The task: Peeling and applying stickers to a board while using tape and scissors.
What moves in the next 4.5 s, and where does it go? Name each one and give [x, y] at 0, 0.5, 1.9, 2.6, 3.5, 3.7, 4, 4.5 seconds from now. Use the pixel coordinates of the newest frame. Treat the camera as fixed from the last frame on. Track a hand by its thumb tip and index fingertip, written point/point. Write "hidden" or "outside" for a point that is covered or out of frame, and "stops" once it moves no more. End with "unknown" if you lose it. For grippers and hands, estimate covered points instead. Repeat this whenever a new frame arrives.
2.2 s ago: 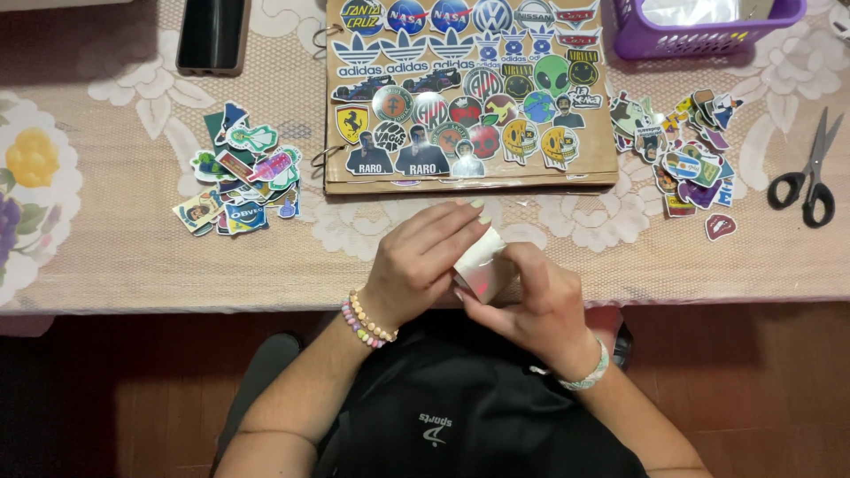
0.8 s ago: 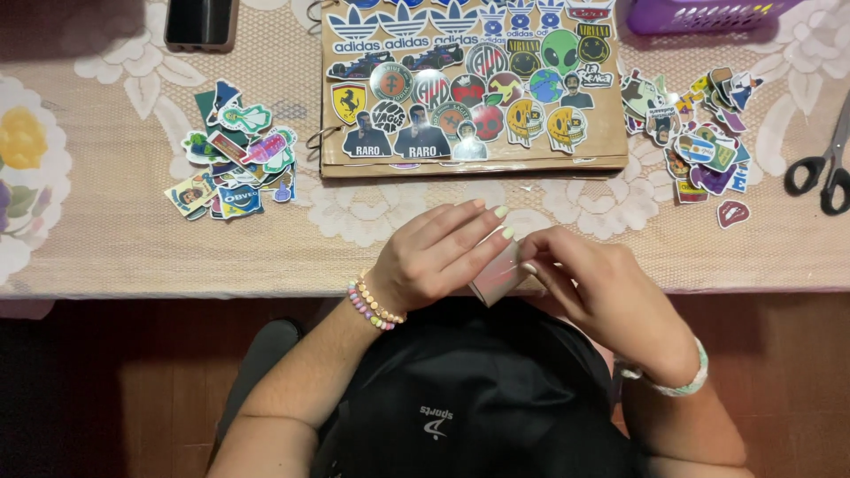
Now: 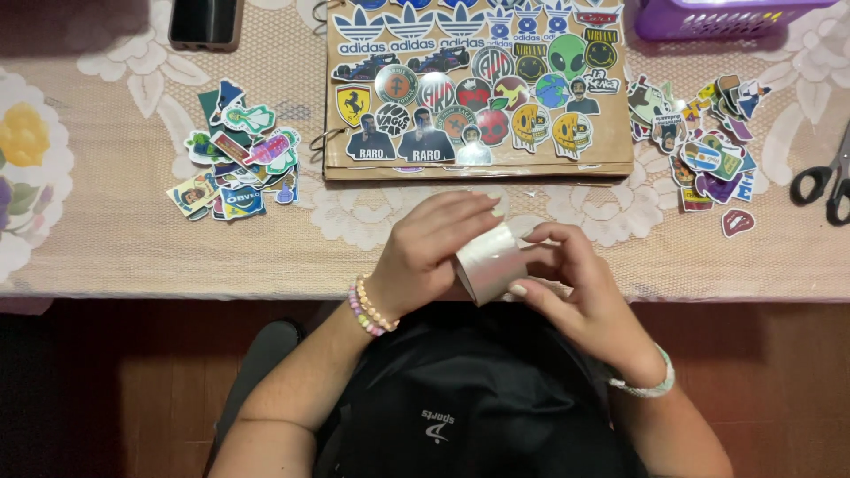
clear tape roll: [490, 263] [463, 249] [487, 219] [474, 215] [466, 209] stops
black-handled scissors: [831, 170] [831, 170] outside outside [606, 192] [602, 193] [599, 194] [588, 181]
left hand: [457, 235]/[503, 212] [472, 246]/[477, 232] [507, 221]/[508, 226] [492, 169]/[514, 151] [480, 133]/[478, 146] [482, 129]/[481, 145] [487, 131]/[486, 145] [489, 134]/[480, 140]
right hand: [519, 283]/[525, 245] [477, 282]/[486, 264] [817, 188]/[840, 170] [825, 184]/[848, 190] [598, 225]/[581, 173] [589, 227]/[569, 173] [581, 228]/[569, 176] [580, 217]/[567, 172]

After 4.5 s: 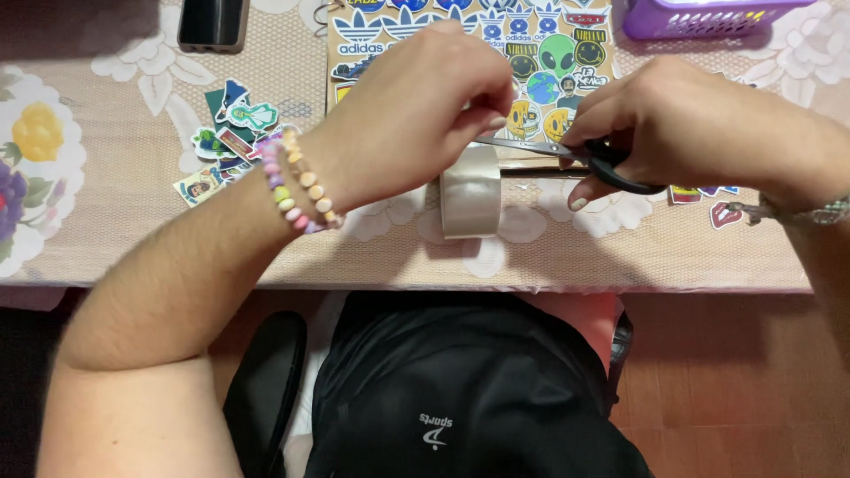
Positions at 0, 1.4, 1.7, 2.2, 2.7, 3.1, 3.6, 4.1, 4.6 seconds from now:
black-handled scissors: [584, 157] [553, 154] [583, 144] [576, 142] [633, 162] [569, 162] [574, 157] [576, 158] [571, 154]
left hand: [492, 121]/[484, 125] [376, 268]/[363, 251] [480, 162]/[451, 104] [484, 152]/[486, 140] [494, 137]/[485, 139] [490, 136]/[486, 136] [489, 134]/[486, 137] [493, 136]/[489, 136] [478, 157]/[516, 80]
right hand: [579, 203]/[567, 160] [565, 196]/[561, 153] [587, 187]/[592, 145] [605, 151]/[602, 143] [631, 211]/[621, 158] [563, 209]/[566, 170] [572, 205]/[570, 162] [575, 206]/[575, 166] [575, 191]/[577, 160]

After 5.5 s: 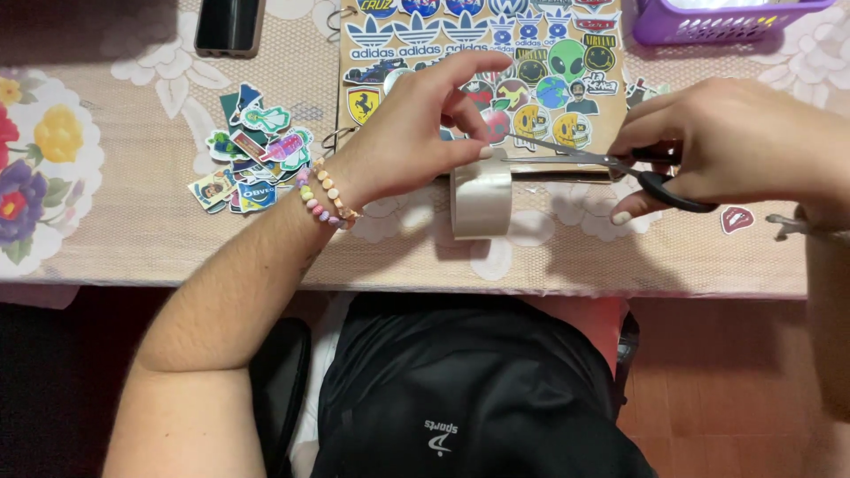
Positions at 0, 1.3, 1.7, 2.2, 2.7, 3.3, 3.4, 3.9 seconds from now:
black-handled scissors: [622, 165] [569, 160] [620, 166] [570, 169] [560, 171] [605, 165] [691, 170] [728, 172]
small strip of clear tape: hidden hidden hidden hidden hidden [503, 42] [482, 35] [461, 89]
left hand: [484, 148]/[510, 69] [476, 162]/[519, 56] [475, 158]/[500, 30] [468, 147]/[512, 36] [465, 150]/[512, 45] [479, 196]/[496, 62] [478, 196]/[467, 58] [494, 219]/[449, 102]
right hand: [627, 212]/[611, 165] [582, 201]/[582, 165] [623, 209]/[615, 163] [577, 218]/[573, 178] [566, 217]/[563, 182] [602, 210]/[607, 174] [664, 217]/[677, 161] [550, 257]/[569, 203]

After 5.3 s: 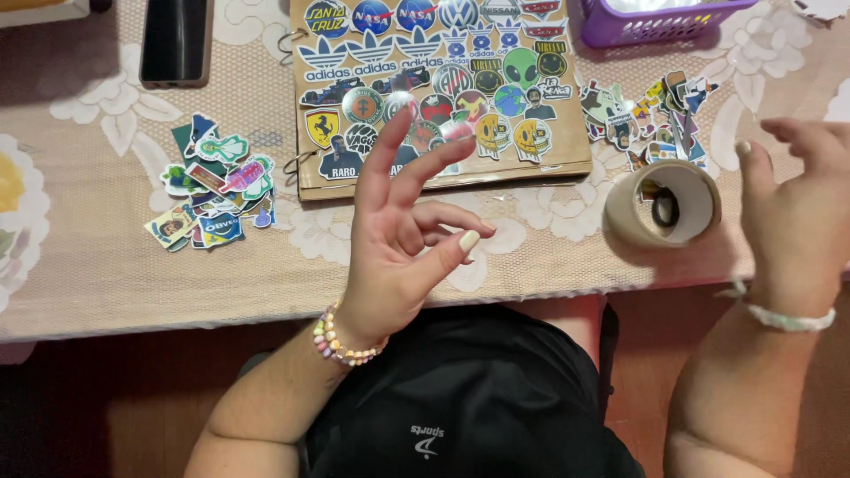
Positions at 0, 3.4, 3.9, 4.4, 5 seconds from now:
small strip of clear tape: [414, 93] [367, 112] [360, 114] [409, 119] [474, 126]
left hand: [473, 236]/[403, 120] [399, 204]/[355, 130] [396, 204]/[349, 131] [422, 223]/[440, 201] [478, 219]/[466, 153]

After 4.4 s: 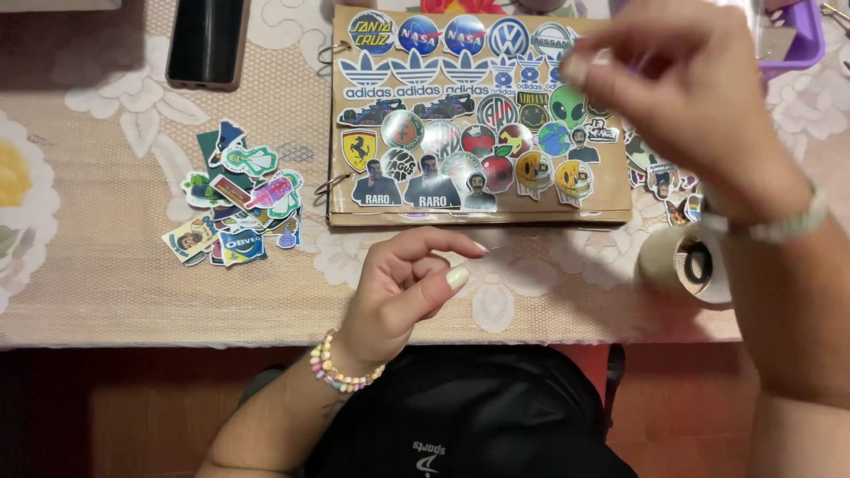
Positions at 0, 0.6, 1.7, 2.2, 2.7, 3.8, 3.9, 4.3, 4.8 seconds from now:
clear tape roll: [685, 266] [685, 266] [685, 266] [700, 284] [842, 252] outside stops
black-handled scissors: [693, 232] [693, 232] [693, 232] [693, 232] [693, 232] [724, 222] [724, 224] [743, 232] [626, 357]
small strip of clear tape: [458, 166] [529, 184] hidden hidden hidden hidden hidden hidden hidden
left hand: [461, 277]/[480, 253] [523, 283]/[515, 208] [612, 296]/[611, 289] [601, 282]/[600, 275] [594, 284]/[594, 280] [582, 283]/[584, 279] [582, 284]/[583, 279] [582, 282]/[581, 278] [606, 274]/[606, 268]
right hand: [546, 132]/[552, 111] [624, 273]/[640, 281] [710, 285]/[727, 259] [762, 299]/[753, 266] [789, 285]/[800, 291] [721, 266]/[745, 246] [723, 270]/[744, 242] [741, 278]/[775, 232] [585, 388]/[603, 358]

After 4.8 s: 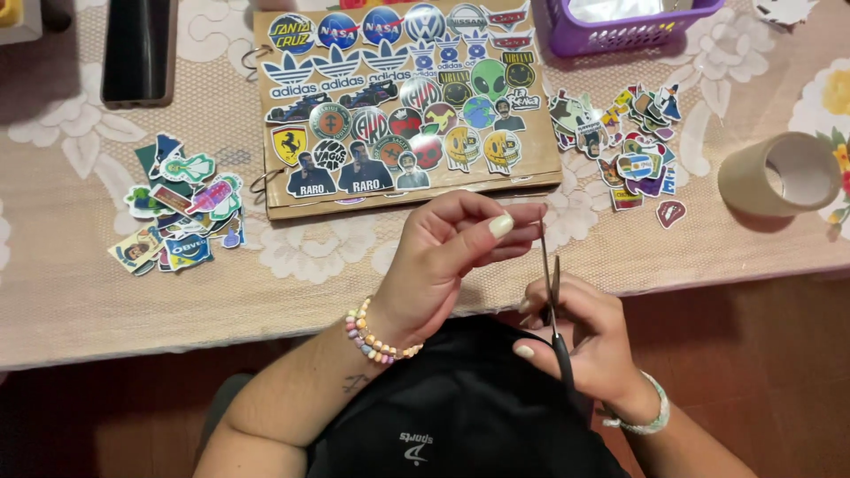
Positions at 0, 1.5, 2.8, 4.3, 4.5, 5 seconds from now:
black-handled scissors: [554, 312] [524, 274] [570, 204] stops
small strip of clear tape: hidden [431, 142] [392, 158] [484, 466] [473, 452] [479, 460]
left hand: [505, 228]/[506, 223] [459, 231]/[425, 158] [443, 255]/[414, 206] [429, 379]/[459, 447] [433, 395]/[449, 432] [438, 397]/[454, 437]
right hand: [516, 346]/[535, 316] [546, 272]/[539, 263] [467, 251]/[471, 237] [466, 285]/[463, 294] [467, 284]/[467, 291] [467, 276]/[463, 283]

